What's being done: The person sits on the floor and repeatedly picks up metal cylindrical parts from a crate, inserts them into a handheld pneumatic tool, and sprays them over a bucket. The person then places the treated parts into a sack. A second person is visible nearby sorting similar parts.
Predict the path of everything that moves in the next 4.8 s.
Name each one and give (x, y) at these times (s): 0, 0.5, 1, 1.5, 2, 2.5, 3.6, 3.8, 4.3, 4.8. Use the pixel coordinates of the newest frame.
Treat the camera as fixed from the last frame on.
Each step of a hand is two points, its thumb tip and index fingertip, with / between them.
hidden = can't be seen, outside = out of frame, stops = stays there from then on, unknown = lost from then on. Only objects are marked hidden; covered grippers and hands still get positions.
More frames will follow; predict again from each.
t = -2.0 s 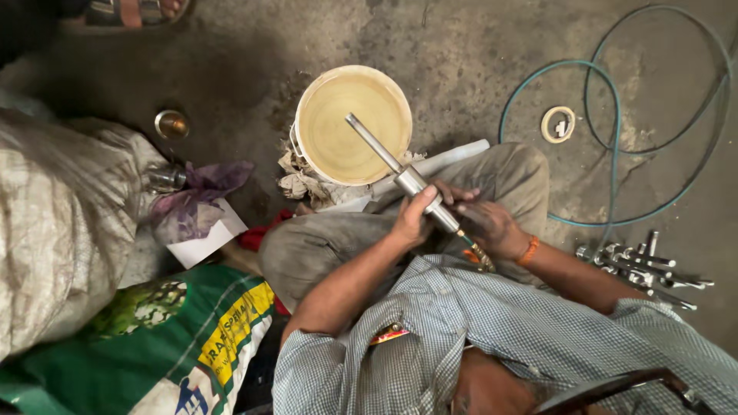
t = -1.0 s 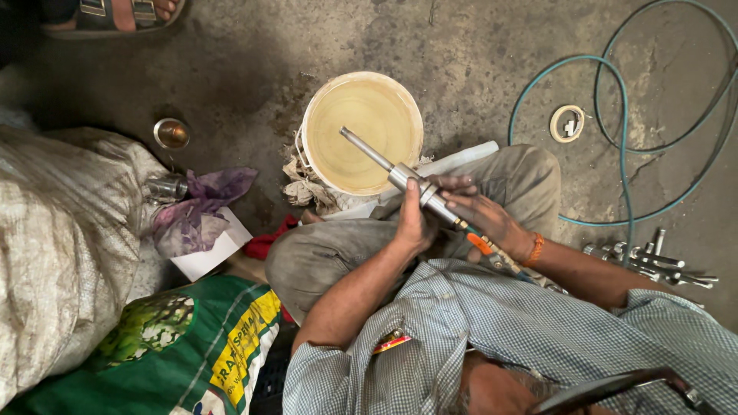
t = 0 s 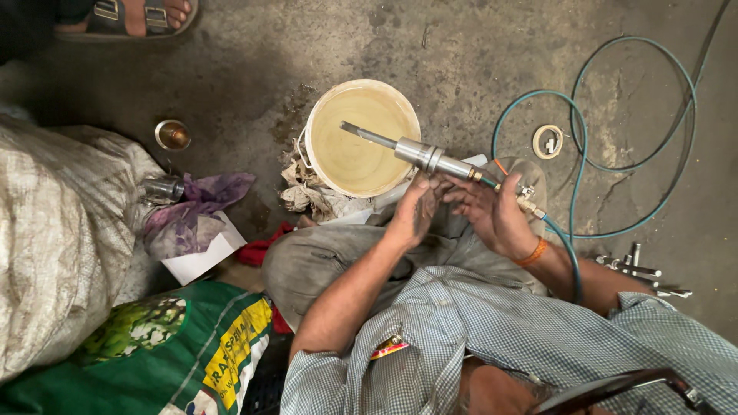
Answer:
pneumatic tool with orange valve lever and teal hose: (473, 174) (459, 171) (433, 163) (421, 157) (442, 194) (437, 211) (459, 215) (450, 190) (472, 176) (537, 18)
steel cylindrical part with long shaft: (390, 143) (381, 141) (365, 140) (359, 139) (375, 148) (361, 148) (417, 163) (436, 138) (461, 104) outside
left hand: (424, 179)/(449, 164) (405, 170)/(433, 152) (381, 157)/(420, 151) (384, 154)/(415, 150) (379, 166)/(419, 160) (387, 167)/(412, 169) (461, 189)/(445, 135) (455, 196)/(422, 136) (434, 192)/(394, 132) (306, 303)/(278, 291)
right hand: (518, 172)/(451, 176) (498, 175)/(451, 160) (457, 172)/(424, 148) (439, 160)/(414, 145) (464, 215)/(450, 171) (479, 234)/(494, 216) (435, 223)/(427, 189) (437, 201)/(438, 179) (455, 166)/(468, 140) outside

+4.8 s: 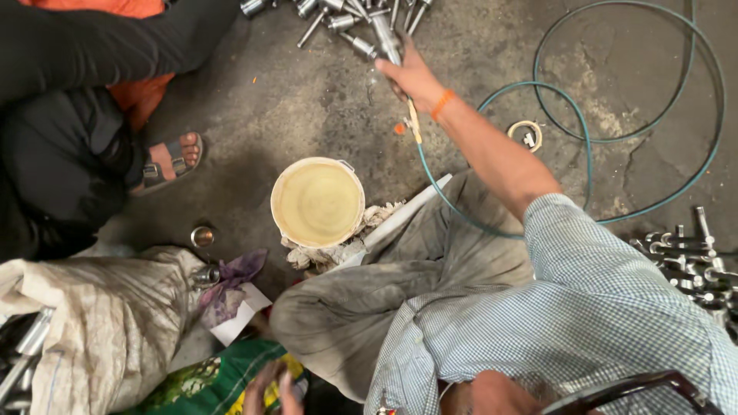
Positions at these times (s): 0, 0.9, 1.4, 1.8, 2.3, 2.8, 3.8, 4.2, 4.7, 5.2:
pneumatic tool with orange valve lever and teal hose: (402, 81) (430, 159) (427, 158) (408, 213) (424, 291) (434, 303) (440, 274) (451, 232) (463, 245) (417, 253)
steel cylindrical part with long shaft: hidden hidden hidden outside (347, 317) (371, 325) (369, 254) (437, 159) (419, 184) (350, 207)
left hand: (274, 356)/(250, 349) outside outside outside (302, 337)/(296, 334) (338, 350)/(333, 322) (343, 299)/(298, 279) (487, 297)/(475, 277) (430, 243)/(440, 223) (370, 222)/(398, 231)
right hand: (367, 58)/(383, 25) (406, 148)/(415, 153) (404, 149)/(414, 154) (400, 224)/(397, 219) (421, 305)/(408, 277) (434, 326)/(422, 306) (432, 291)/(427, 281) (437, 222)/(434, 217) (445, 255)/(443, 244) (425, 262)/(418, 232)

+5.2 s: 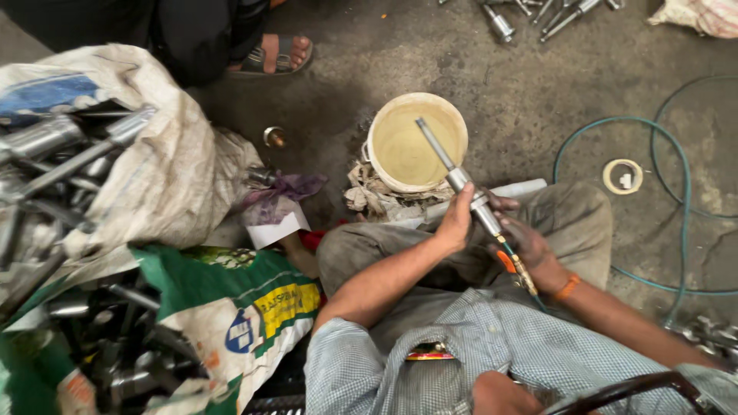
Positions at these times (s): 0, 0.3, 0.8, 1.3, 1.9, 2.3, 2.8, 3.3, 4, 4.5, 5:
pneumatic tool with orange valve lever and teal hose: (497, 235) (492, 233) (488, 225) (489, 219) (504, 188) (505, 170) (489, 152) (470, 141) (492, 159) (479, 234) (571, 283)
steel cylindrical part with long shaft: (447, 163) (440, 168) (433, 165) (433, 163) (436, 149) (433, 143) (424, 135) (413, 134) (420, 135) (408, 165) (506, 205)
left hand: (469, 182)/(492, 203) (468, 191)/(488, 202) (459, 183)/(481, 194) (457, 180)/(482, 190) (461, 175)/(487, 174) (458, 175)/(475, 169) (450, 161)/(472, 156) (442, 154)/(462, 141) (433, 143)/(461, 140) (420, 171)/(439, 183) (562, 249)/(563, 236)
right hand: (496, 250)/(502, 217) (489, 269)/(486, 219) (489, 258)/(481, 209) (490, 252)/(481, 204) (533, 192)/(495, 177) (544, 167)/(486, 175) (530, 145)/(470, 165) (501, 130)/(466, 150) (526, 162)/(479, 165) (514, 249)/(533, 234) (554, 274)/(516, 268)

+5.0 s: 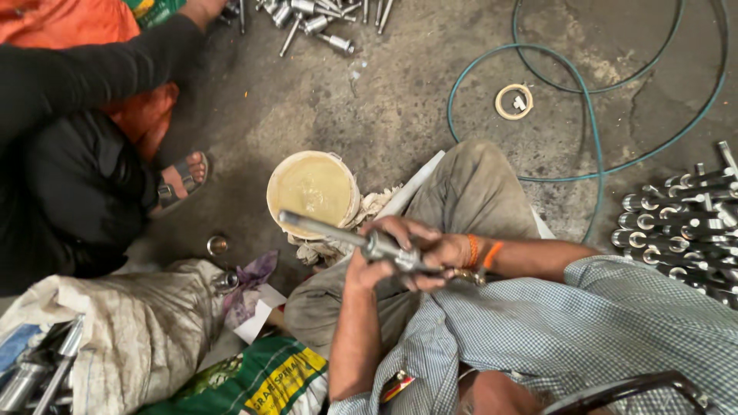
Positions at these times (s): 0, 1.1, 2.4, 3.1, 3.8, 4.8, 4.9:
pneumatic tool with orange valve lever and teal hose: (432, 269) (414, 229) (417, 128) (421, 149) (404, 200) (441, 291) (443, 293)
steel cylindrical part with long shaft: (352, 239) (352, 198) hidden hidden hidden hidden hidden
steel cylindrical part with long shaft: hidden hidden hidden hidden outside (379, 325) (382, 322)
left hand: (385, 265)/(398, 243) (389, 208)/(358, 167) outside outside outside (352, 348)/(347, 341) (350, 346)/(353, 340)
right hand: (430, 261)/(404, 269) (405, 241)/(404, 209) (392, 125)/(395, 125) (388, 127)/(397, 143) (394, 209)/(396, 202) (447, 314)/(436, 296) (446, 317)/(438, 304)

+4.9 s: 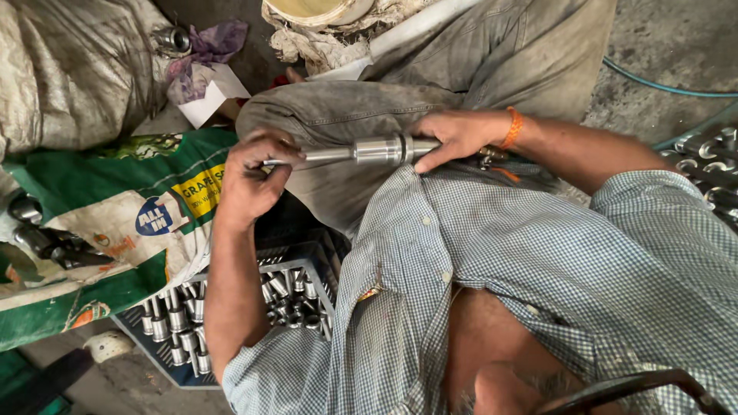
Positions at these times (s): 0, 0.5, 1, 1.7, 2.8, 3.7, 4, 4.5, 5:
pneumatic tool with orange valve lever and teal hose: (428, 148) (429, 145) (428, 141) (493, 26) (411, 58) (390, 32) (398, 10) outside outside
steel cylindrical part with long shaft: (344, 152) (341, 146) (341, 132) outside outside outside outside outside outside
left hand: (296, 163)/(300, 157) (293, 152)/(284, 144) (283, 128)/(284, 120) (499, 125)/(495, 103) outside/(409, 10) outside outside outside outside
right hand: (419, 175)/(416, 158) (418, 171)/(419, 151) (417, 166)/(408, 148) (475, 13)/(478, 2) (412, 93)/(409, 32) (391, 82)/(379, 8) (390, 45)/outside outside outside

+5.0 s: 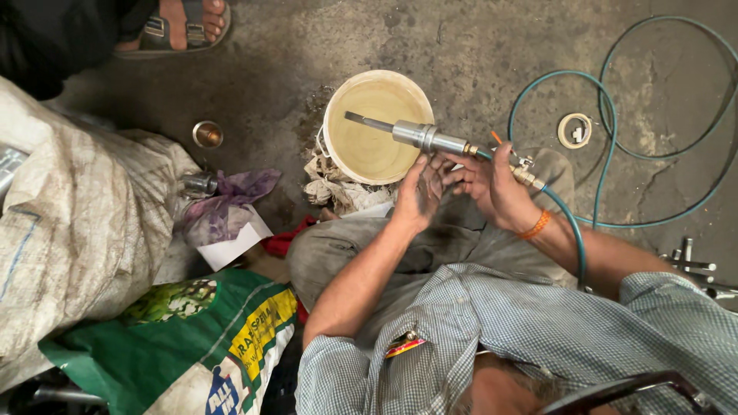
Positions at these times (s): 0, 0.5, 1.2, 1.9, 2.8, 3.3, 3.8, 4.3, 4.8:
pneumatic tool with orange valve lever and teal hose: (468, 149) (456, 136) (440, 131) (449, 205) (507, 265) (483, 217) (493, 228) (501, 225) (479, 209)
steel cylindrical part with long shaft: (391, 128) (383, 125) (377, 126) (382, 149) (461, 203) (459, 170) (468, 171) (491, 163) (493, 116)
left hand: (422, 157)/(446, 152) (422, 159)/(440, 140) (416, 156)/(431, 137) (385, 149)/(417, 158) (504, 248)/(519, 224) (476, 207)/(453, 167) (475, 206)/(454, 152) (496, 150)/(489, 130) (511, 88)/(495, 89)
right hand: (509, 144)/(447, 154) (492, 130)/(436, 149) (469, 122)/(437, 138) (450, 242)/(453, 191) (492, 269)/(463, 269) (465, 234)/(466, 214) (476, 239)/(473, 205) (486, 237)/(478, 204) (469, 224)/(467, 213)

